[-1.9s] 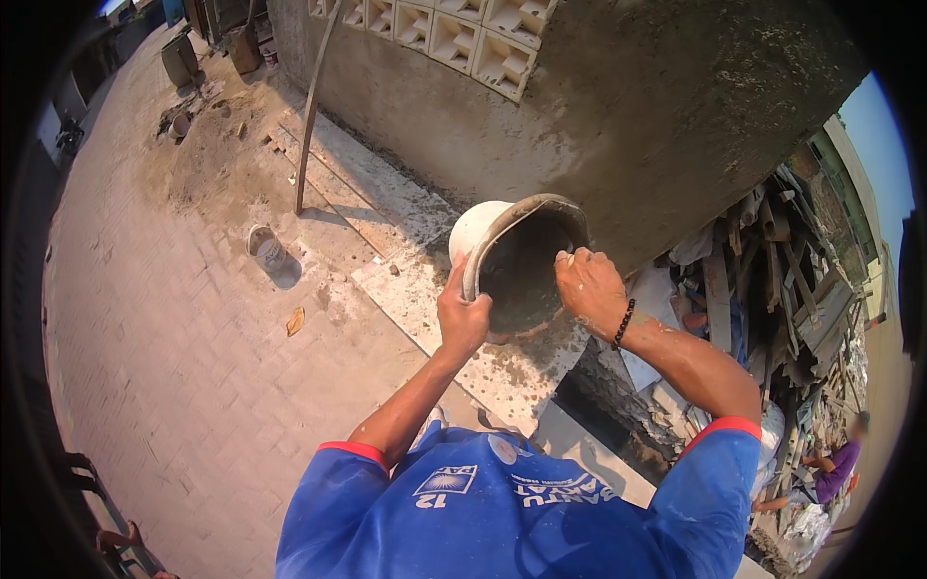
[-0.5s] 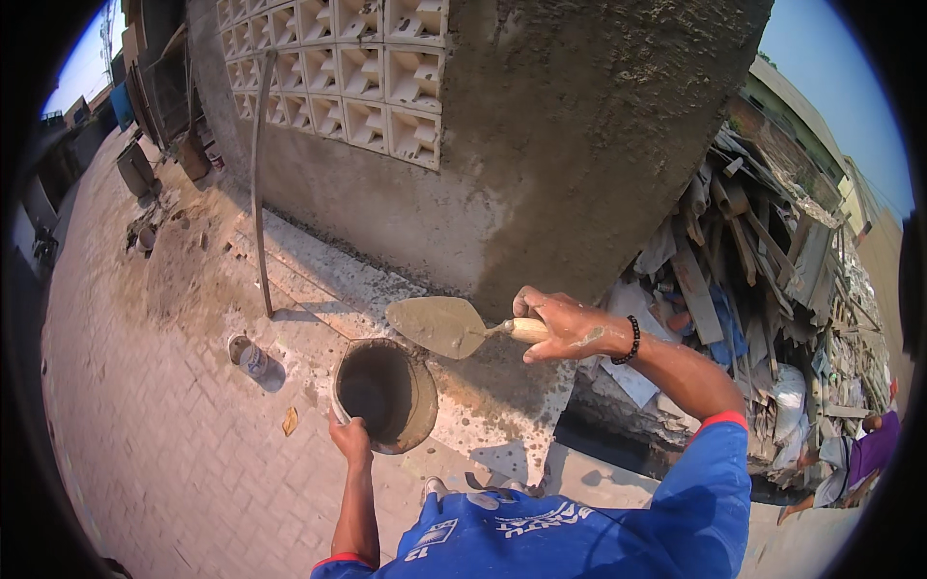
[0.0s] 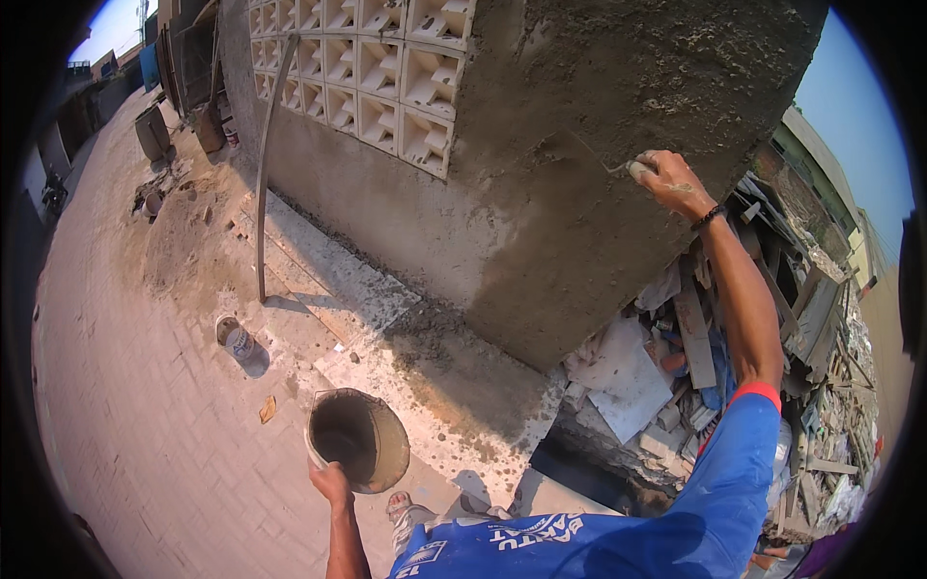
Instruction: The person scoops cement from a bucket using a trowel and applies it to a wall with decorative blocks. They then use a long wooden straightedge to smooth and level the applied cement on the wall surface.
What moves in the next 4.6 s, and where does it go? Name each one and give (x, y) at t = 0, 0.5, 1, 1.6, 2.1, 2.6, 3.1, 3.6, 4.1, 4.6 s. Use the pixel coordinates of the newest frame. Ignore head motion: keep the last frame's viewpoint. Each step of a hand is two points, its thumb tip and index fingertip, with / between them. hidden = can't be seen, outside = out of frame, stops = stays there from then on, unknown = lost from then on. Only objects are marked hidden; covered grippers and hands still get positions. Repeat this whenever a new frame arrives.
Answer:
cement-coated bucket: (356, 441) (359, 424) (293, 473) (266, 429) (239, 337) (261, 328) (275, 349) (255, 335) stops
wooden-handled trowel: (614, 168) (561, 363) (324, 476) (280, 448) (260, 350) (274, 328) (283, 346) (265, 333) stops
long wooden straightedge: (264, 162) (264, 162) (264, 162) (264, 162) (264, 162) (264, 162) (264, 162) (264, 162) (287, 133) (262, 119)
left hand: (337, 467)/(321, 445) (348, 463)/(332, 446) (296, 510)/(278, 496) (261, 464)/(246, 450) (224, 368)/(221, 364) (252, 346)/(252, 349) (267, 363)/(266, 367) (252, 318)/(238, 318) (275, 172)/(266, 159) (243, 173)/(240, 163)
right hand: (636, 172)/(641, 168) (555, 376)/(555, 363) (345, 479)/(329, 461) (293, 452)/(288, 439) (357, 378)/(356, 373) (347, 412)/(356, 411) (314, 334)/(317, 339) (294, 302)/(303, 307) (336, 358)/(345, 364) (312, 314)/(324, 313)

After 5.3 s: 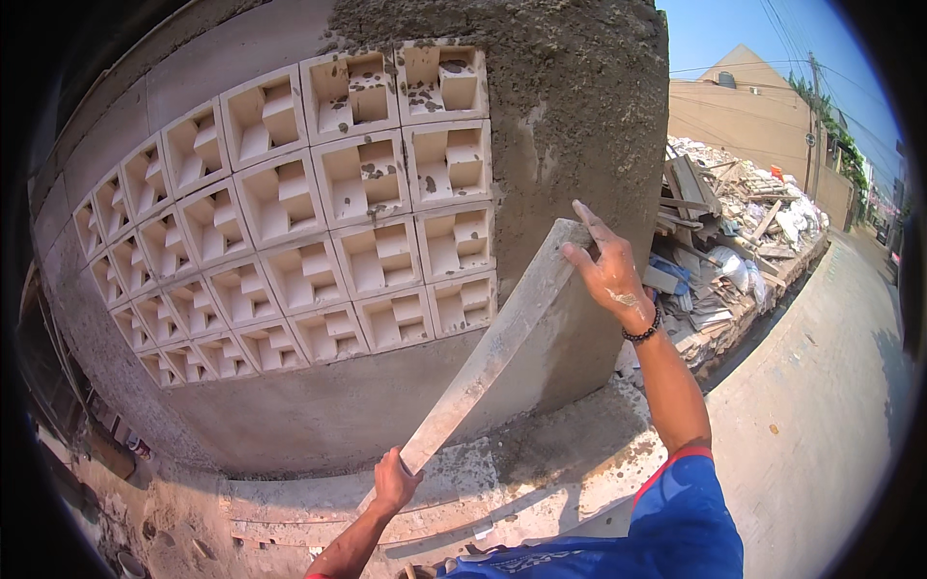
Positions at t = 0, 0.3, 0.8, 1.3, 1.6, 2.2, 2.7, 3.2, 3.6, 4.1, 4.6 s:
long wooden straightedge: (478, 369) (537, 413) (485, 485) (467, 467) (508, 451) (519, 438) (571, 432) (497, 467) (460, 457) (437, 478) (468, 461)
left hand: (422, 476)/(402, 454) (459, 498)/(444, 475) (467, 500)/(464, 481) (488, 462)/(486, 448) (529, 448)/(526, 430) (478, 478)/(498, 487) (482, 477)/(491, 472) (381, 486)/(388, 486) (338, 464)/(346, 465) (347, 471)/(351, 475) (389, 466)/(391, 471)
right hand: (567, 246)/(580, 205) (641, 312)/(642, 295) (664, 352)/(660, 359) (578, 433)/(578, 422) (562, 407)/(546, 400) (589, 355)/(563, 341) (649, 357)/(630, 354) (573, 422)/(569, 433) (542, 417)/(540, 427) (494, 458)/(502, 464) (512, 438)/(528, 445)

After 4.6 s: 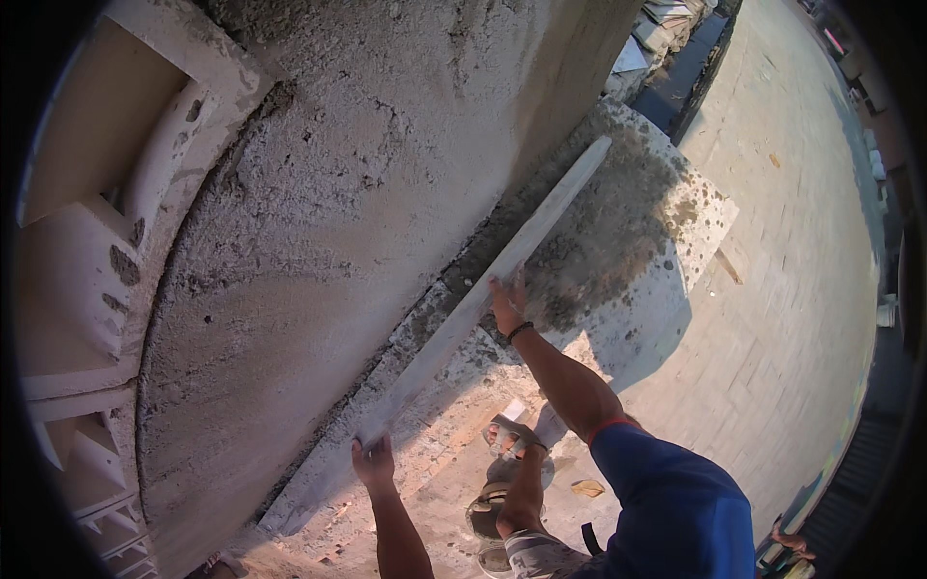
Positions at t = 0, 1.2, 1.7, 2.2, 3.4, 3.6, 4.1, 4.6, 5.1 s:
long wooden straightedge: (442, 347) (446, 279) (438, 277) (415, 279) (390, 273) (434, 352) (507, 394) (564, 328) (548, 360)
left hand: (350, 442)/(357, 432) (360, 369)/(364, 361) (338, 380)/(344, 370) (306, 398)/(313, 385) (243, 472)/(255, 445) (281, 490)/(290, 466) (381, 478)/(393, 476) (370, 478)/(352, 466) (373, 488)/(361, 470)
right hand: (490, 276)/(517, 264) (497, 218)/(518, 206) (494, 215)/(511, 203) (485, 202)/(506, 189) (441, 208)/(483, 190) (511, 291)/(531, 260) (565, 306)/(587, 302) (624, 285)/(622, 276) (613, 290)/(612, 288)

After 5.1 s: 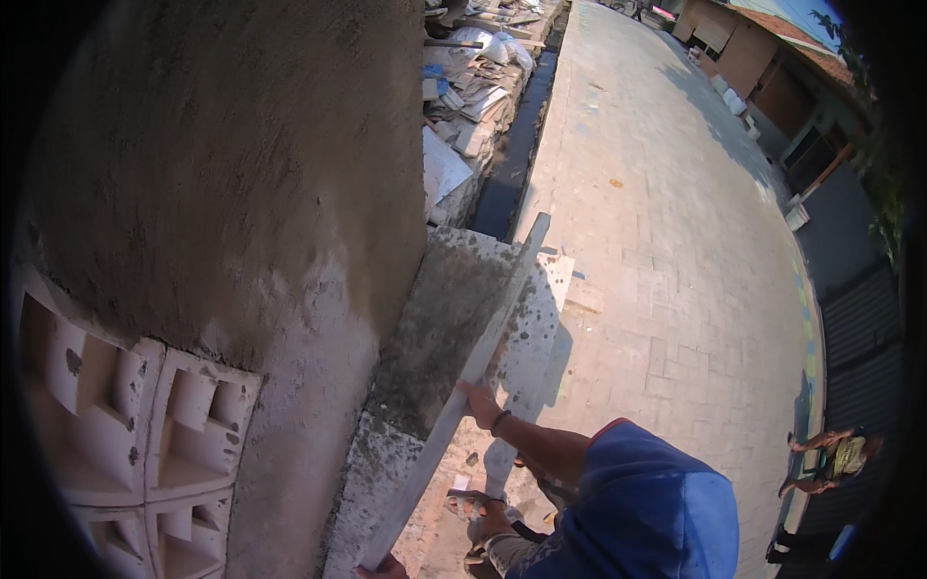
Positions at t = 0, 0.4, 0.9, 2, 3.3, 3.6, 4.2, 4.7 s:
long wooden straightedge: (442, 434) (401, 461) (360, 417) (350, 385) (353, 424) (353, 430) (354, 386) (347, 356)
left hand: (368, 555)/(357, 549) (331, 561)/(334, 551) (309, 516)/(309, 506) (297, 505)/(303, 490) (295, 551)/(298, 536) (295, 543)/(298, 530) (298, 505)/(303, 490) (293, 494)/(298, 476)
right hand: (458, 379)/(466, 375) (431, 399)/(438, 396) (379, 363)/(397, 353) (373, 320)/(396, 303) (373, 365)/(398, 349) (372, 375)/(391, 363) (382, 318)/(404, 305) (374, 271)/(402, 253)

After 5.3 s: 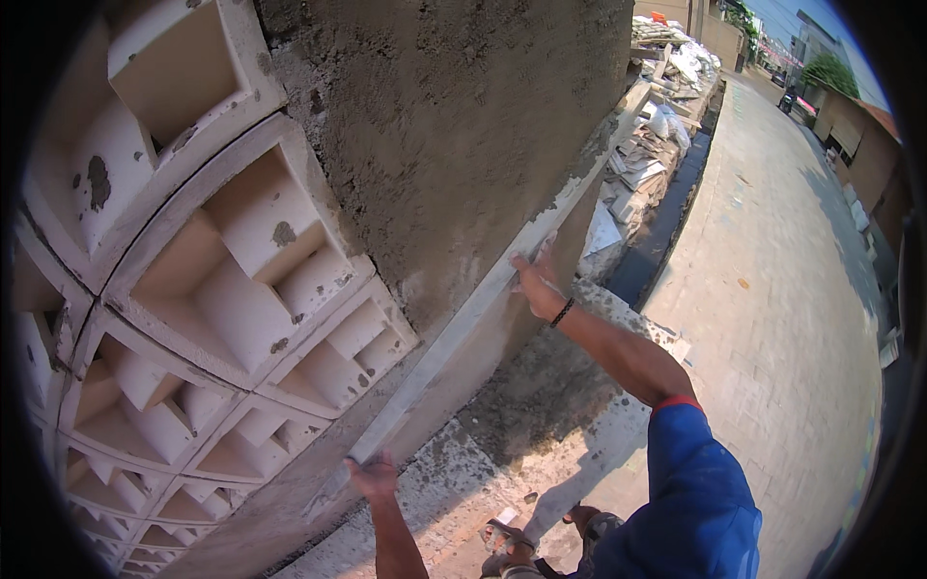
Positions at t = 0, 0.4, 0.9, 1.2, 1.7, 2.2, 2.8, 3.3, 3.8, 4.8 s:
long wooden straightedge: (456, 333) (429, 312) (487, 485) (494, 481) (445, 435) (447, 415) (485, 355) (480, 304) (454, 339) (446, 267)
left hand: (341, 459)/(357, 443) (311, 477)/(326, 461) (367, 551)/(381, 550) (386, 553)/(397, 552) (328, 507)/(334, 503) (340, 493)/(349, 486) (381, 452)/(390, 444) (367, 444)/(379, 433) (345, 466)/(361, 456) (306, 438)/(322, 429)
right hand: (512, 253)/(544, 243) (468, 271)/(519, 243) (516, 426)/(558, 419) (532, 419)/(558, 414) (500, 386)/(519, 385) (493, 368)/(510, 367) (536, 289)/(557, 282) (533, 221)/(563, 212) (511, 262)/(539, 250) (522, 162)/(557, 156)

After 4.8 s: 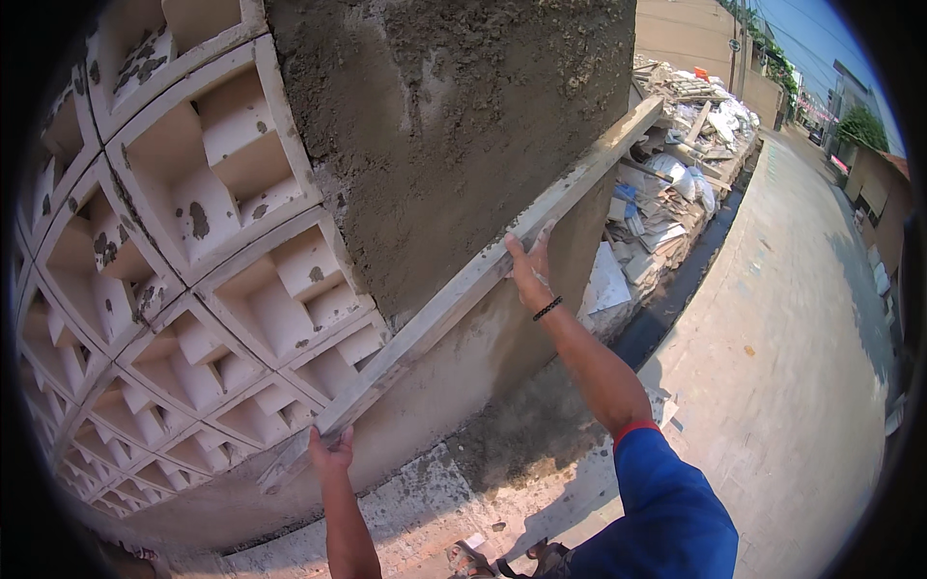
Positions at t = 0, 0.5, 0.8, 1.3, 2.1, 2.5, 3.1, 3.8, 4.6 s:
long wooden straightedge: (442, 308) (451, 330) (474, 270) (470, 308) (449, 403) (484, 342) (498, 273) (425, 339) (448, 218)
left hand: (307, 424)/(322, 421) (317, 430)/(328, 426) (332, 398)/(343, 391) (320, 425)/(332, 421) (325, 465)/(335, 462) (361, 430)/(372, 425) (376, 394)/(389, 386) (316, 436)/(329, 432) (288, 371)/(301, 364)
right hand: (509, 232)/(548, 227) (518, 265)/(555, 256) (550, 185)/(588, 179) (518, 255)/(558, 247) (504, 363)/(527, 360) (548, 285)/(576, 275) (569, 184)/(603, 171) (505, 248)/(548, 229) (551, 104)/(594, 105)

